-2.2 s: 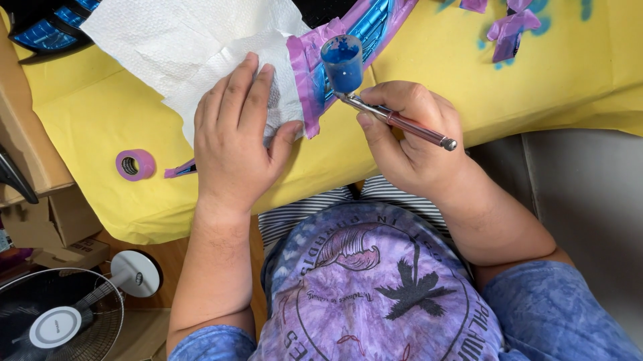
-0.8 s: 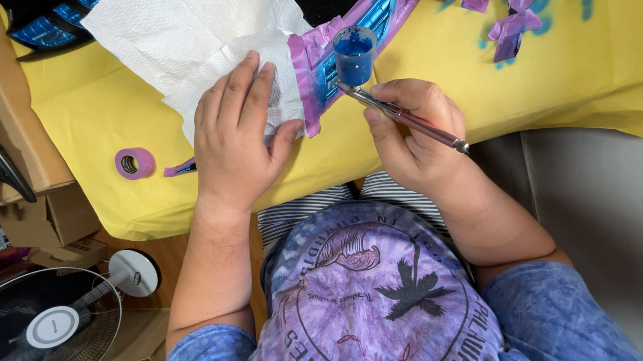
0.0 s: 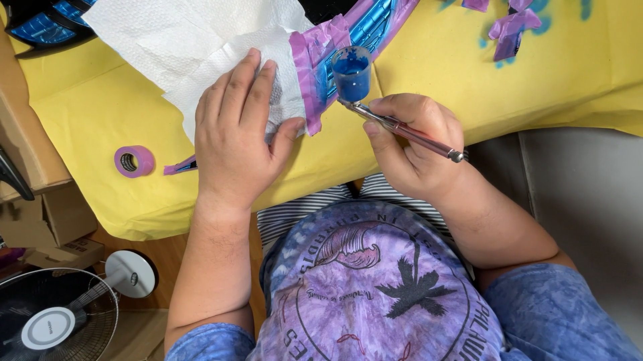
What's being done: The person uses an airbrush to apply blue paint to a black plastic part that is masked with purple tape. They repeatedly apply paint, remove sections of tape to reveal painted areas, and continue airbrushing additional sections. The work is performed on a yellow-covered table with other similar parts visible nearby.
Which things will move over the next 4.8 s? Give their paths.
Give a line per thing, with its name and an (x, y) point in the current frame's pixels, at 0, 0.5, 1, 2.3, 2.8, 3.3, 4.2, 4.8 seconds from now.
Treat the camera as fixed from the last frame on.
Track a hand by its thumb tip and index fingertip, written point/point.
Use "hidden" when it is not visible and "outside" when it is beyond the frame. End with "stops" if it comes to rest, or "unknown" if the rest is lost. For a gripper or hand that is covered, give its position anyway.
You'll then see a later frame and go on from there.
airbrush with blue paint cup: (394, 125) (410, 122) (437, 106) (442, 81) (443, 84) (461, 74) (444, 57) (448, 57)
left hand: (303, 115)/(271, 65) (302, 116)/(272, 68) (332, 104)/(264, 44) (309, 61)/(289, 40) (312, 62)/(294, 38) (368, 92)/(298, 23) (356, 95)/(284, 41) (356, 95)/(283, 43)
right hand: (372, 122)/(381, 106) (390, 119)/(398, 94) (411, 99)/(418, 72) (416, 76)/(424, 62) (414, 79)/(430, 65) (441, 68)/(446, 47) (418, 52)/(425, 35) (424, 49)/(435, 42)

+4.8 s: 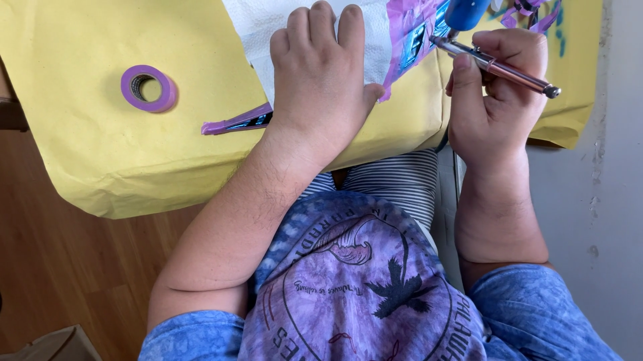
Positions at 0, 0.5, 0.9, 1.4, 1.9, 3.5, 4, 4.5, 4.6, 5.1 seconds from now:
airbrush with blue paint cup: (486, 63) (481, 68) (517, 77) (540, 94) (536, 112) hidden hidden hidden hidden hidden
left hand: (381, 93)/(348, 24) (380, 95)/(347, 23) (383, 91)/(349, 27) (380, 98)/(347, 49) (360, 105)/(331, 58) (371, 107)/(347, 62) (373, 104)/(350, 59) (378, 107)/(353, 64) stops
right hand: (468, 54)/(479, 50) (462, 59)/(472, 55) (502, 68)/(523, 49) (525, 86)/(541, 73) (524, 96)/(530, 84) unknown

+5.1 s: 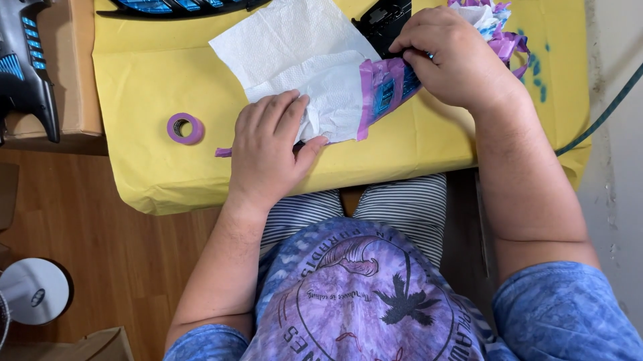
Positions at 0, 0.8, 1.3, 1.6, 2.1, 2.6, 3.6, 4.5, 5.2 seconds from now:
black and blue plastic wing part masked with purple tape: (381, 97) (381, 99) (383, 95) (392, 89) (401, 86) (406, 86) stops
white paper towel edged with purple tape: (308, 78) (308, 78) (308, 78) (318, 84) (326, 84) (317, 86) (315, 87) (335, 86) (354, 90)
left hand: (325, 135)/(305, 100) (325, 136)/(306, 100) (332, 114)/(320, 83) (357, 50)/(355, 30) (365, 60)/(367, 55) (371, 59)/(365, 63) (372, 65)/(368, 66) (387, 80)/(380, 87) (398, 131)/(381, 131)
right hand: (408, 52)/(391, 51) (401, 54)/(397, 58) (408, 40)/(391, 38) (418, 65)/(405, 60) (421, 66)/(408, 59) (422, 65)/(408, 60) (435, 60)/(416, 53) (440, 59)/(417, 50) (442, 58)/(421, 47)

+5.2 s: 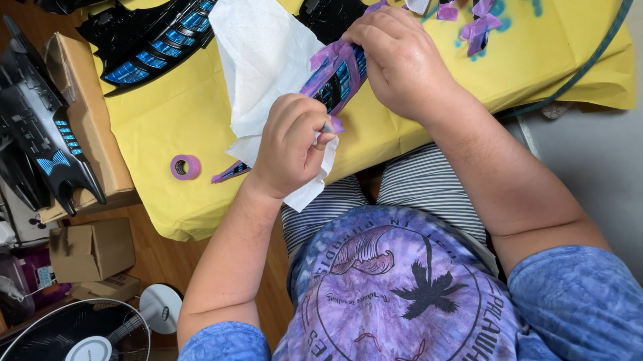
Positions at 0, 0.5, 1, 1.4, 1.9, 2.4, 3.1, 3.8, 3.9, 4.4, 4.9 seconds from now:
white paper towel edged with purple tape: (276, 105) (297, 144) (288, 139) (286, 148) (288, 141) (288, 132) stops
left hand: (325, 133)/(324, 133) (299, 103)/(300, 93) (313, 106)/(307, 101) (318, 107)/(310, 104) (324, 98)/(312, 85) (329, 93)/(321, 80) stops
right hand: (375, 39)/(349, 36) (380, 34)/(357, 28) (345, 144)/(342, 139) (347, 131)/(337, 138) (340, 129)/(334, 136) (342, 127)/(334, 130) (341, 126)/(336, 132) stops

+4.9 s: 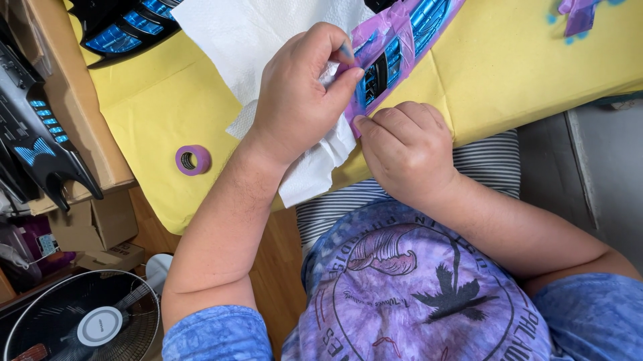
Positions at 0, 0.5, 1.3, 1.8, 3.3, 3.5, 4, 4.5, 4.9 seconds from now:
black and blue plastic wing part masked with purple tape: (388, 66) (388, 66) (388, 66) (388, 66) (373, 77) (378, 74) (381, 72) (380, 75) (376, 81)
white paper towel edged with purple tape: (306, 128) (301, 126) (300, 125) (299, 123) (264, 129) (271, 126) (274, 109) (270, 102) (260, 100)
narrow strip of purple masking tape: (407, 46) (407, 46) (407, 46) (407, 46) (407, 46) (407, 46) (402, 52) (403, 60) (408, 82)
left hand: (355, 74)/(343, 64) (352, 73)/(341, 62) (351, 68)/(344, 61) (348, 70)/(348, 50) (368, 135)/(377, 96) (363, 121)/(366, 85) (366, 118)/(365, 85) (362, 119)/(366, 86) (351, 119)/(360, 86)
right hand: (365, 117)/(362, 127) (356, 129)/(362, 102) (350, 128)/(362, 88) (348, 121)/(364, 71) (397, 10)/(384, 14) (394, 14)/(381, 13) (404, 11)/(404, 20) (420, 40)/(423, 47) (421, 81)/(435, 83)

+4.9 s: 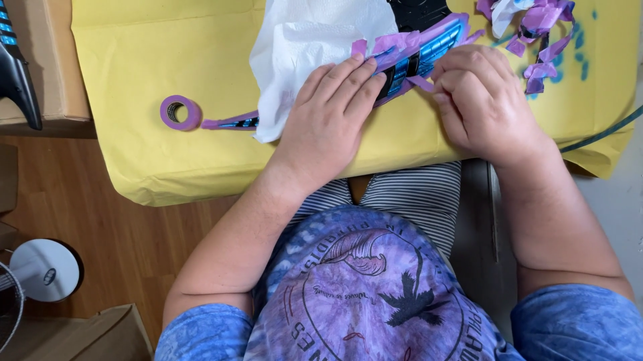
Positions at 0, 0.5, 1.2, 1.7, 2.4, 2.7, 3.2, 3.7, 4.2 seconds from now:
black and blue plastic wing part masked with purple tape: (395, 77) (385, 99) (387, 80) stops
white paper towel edged with purple tape: (299, 60) (296, 63) (290, 51) stops
narrow strip of purple masking tape: (423, 84) (400, 131) (397, 131) (388, 126) (369, 127) (361, 135) (360, 137) (361, 134) (363, 124)
left hand: (367, 105)/(382, 77) (353, 116)/(374, 95) (385, 157)/(376, 113) (372, 119)/(368, 115) (351, 119)/(348, 113) (338, 123)/(334, 121) (338, 128)/(334, 124) (337, 122)/(331, 118) (338, 118)/(330, 118)
right hand: (437, 84)/(445, 90) (422, 141)/(424, 142) (434, 140)/(433, 146) (407, 120)/(427, 121) (408, 119)/(416, 109) (399, 124)/(401, 114) (403, 126)/(404, 114) (366, 173)/(396, 130) (379, 121)/(385, 129)

